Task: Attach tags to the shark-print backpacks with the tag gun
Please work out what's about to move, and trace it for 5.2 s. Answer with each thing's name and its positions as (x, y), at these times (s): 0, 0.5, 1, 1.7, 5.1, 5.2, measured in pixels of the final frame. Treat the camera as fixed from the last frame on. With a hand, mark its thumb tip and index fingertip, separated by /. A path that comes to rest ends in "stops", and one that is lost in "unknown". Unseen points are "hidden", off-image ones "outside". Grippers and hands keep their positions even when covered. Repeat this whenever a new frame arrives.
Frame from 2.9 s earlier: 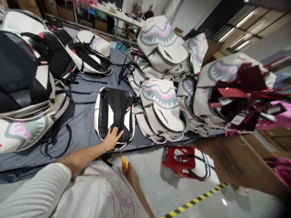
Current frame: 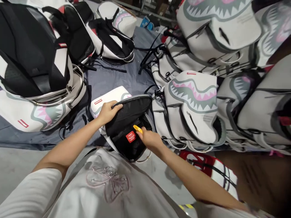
orange tag gun: (138, 130) (147, 147) (131, 134) (128, 135) hidden hidden
white shark-print backpack: (123, 118) (112, 118) (121, 111) (129, 112) hidden (249, 90)
left hand: (123, 106)/(119, 111) (109, 100)/(106, 107) (124, 101)/(119, 107) (125, 96)/(119, 101) unknown
right hand: (136, 134)/(140, 134) (143, 140)/(148, 145) (137, 128)/(130, 134) (134, 130)/(127, 136) unknown

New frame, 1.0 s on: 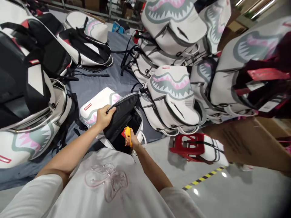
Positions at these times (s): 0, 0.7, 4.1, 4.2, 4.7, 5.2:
orange tag gun: (128, 136) (126, 137) hidden hidden hidden (141, 110)
white shark-print backpack: (114, 118) (119, 116) hidden (203, 75) (193, 80) (193, 80)
white shark-print backpack: (20, 88) (20, 88) (20, 88) (20, 88) (20, 88) (43, 90)

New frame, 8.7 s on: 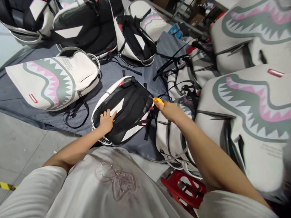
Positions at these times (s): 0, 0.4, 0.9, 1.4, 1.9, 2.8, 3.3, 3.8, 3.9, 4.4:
orange tag gun: (158, 102) (169, 118) (154, 131) (153, 139) (141, 143) (126, 125) (133, 124) (135, 125) (133, 123) (134, 125)
left hand: (114, 120)/(117, 112) (133, 138)/(135, 126) (127, 125)/(126, 121) (122, 118)/(126, 127) stops
right hand: (152, 106)/(156, 113) (169, 122)/(171, 129) (164, 133)/(163, 138) (154, 142)/(154, 151) (141, 145)/(139, 151) (125, 129)/(128, 125) (130, 128)/(131, 124) (129, 128)/(133, 125) (128, 126)/(131, 123) (130, 127)/(132, 127)

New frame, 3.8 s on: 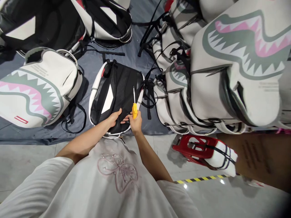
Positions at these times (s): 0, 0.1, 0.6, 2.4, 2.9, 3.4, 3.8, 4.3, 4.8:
orange tag gun: (135, 110) (132, 109) (134, 111) hidden hidden hidden (149, 98) stops
white shark-print backpack: (117, 97) (117, 97) (118, 97) (112, 102) (112, 102) (112, 102) (112, 102) (117, 100) (117, 98)
small black thread snips: hidden hidden hidden hidden (60, 147) (79, 145) (105, 142) (141, 129) (133, 115)
left hand: (122, 109)/(128, 114) (122, 109)/(127, 114) (121, 109)/(128, 115) (60, 144)/(62, 139) (46, 161)/(52, 160) (43, 161)/(48, 157) (87, 122)/(89, 121) (127, 106)/(127, 112) (132, 109)/(132, 105)

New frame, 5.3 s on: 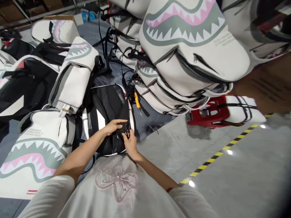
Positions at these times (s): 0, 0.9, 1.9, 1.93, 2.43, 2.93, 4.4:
white shark-print backpack: (108, 118) (108, 117) (108, 116) (108, 116) (108, 116) (115, 116) (111, 119)
small black thread snips: (128, 133) (125, 132) (125, 133) (125, 133) (128, 138) (115, 142) hidden
left hand: (124, 127)/(127, 122) (123, 125)/(122, 126) (123, 125)/(122, 127) (123, 126)/(122, 127) (124, 126)/(121, 127) (104, 156)/(99, 146) unknown
right hand: (124, 134)/(125, 134) (126, 136)/(126, 128) (125, 135)/(125, 131) (125, 135)/(125, 131) (126, 137)/(127, 135) (110, 147)/(109, 144) (143, 123)/(144, 118)

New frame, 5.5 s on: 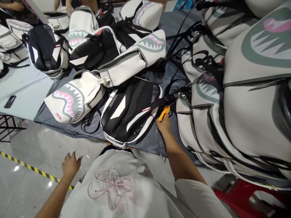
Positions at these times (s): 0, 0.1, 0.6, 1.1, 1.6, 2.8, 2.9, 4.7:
orange tag gun: (165, 113) (164, 113) (187, 140) (150, 146) (146, 154) (138, 149) (138, 149) (130, 193)
white shark-print backpack: (131, 111) (131, 111) (130, 111) (130, 112) (130, 111) (133, 110) (134, 109) (167, 113)
left hand: (82, 153)/(79, 153) (90, 147)/(86, 142) (124, 127)/(122, 116) (124, 123)/(128, 128) (106, 111)/(107, 112) (106, 108)/(117, 112) (106, 109)/(118, 112) (133, 122)/(137, 118)
right hand: (157, 120)/(165, 114) (157, 120)/(166, 115) (179, 141)/(175, 140) (151, 145)/(154, 157) (144, 157)/(147, 165) (134, 152)/(138, 153) (135, 153)/(138, 154) (117, 192)/(118, 181)

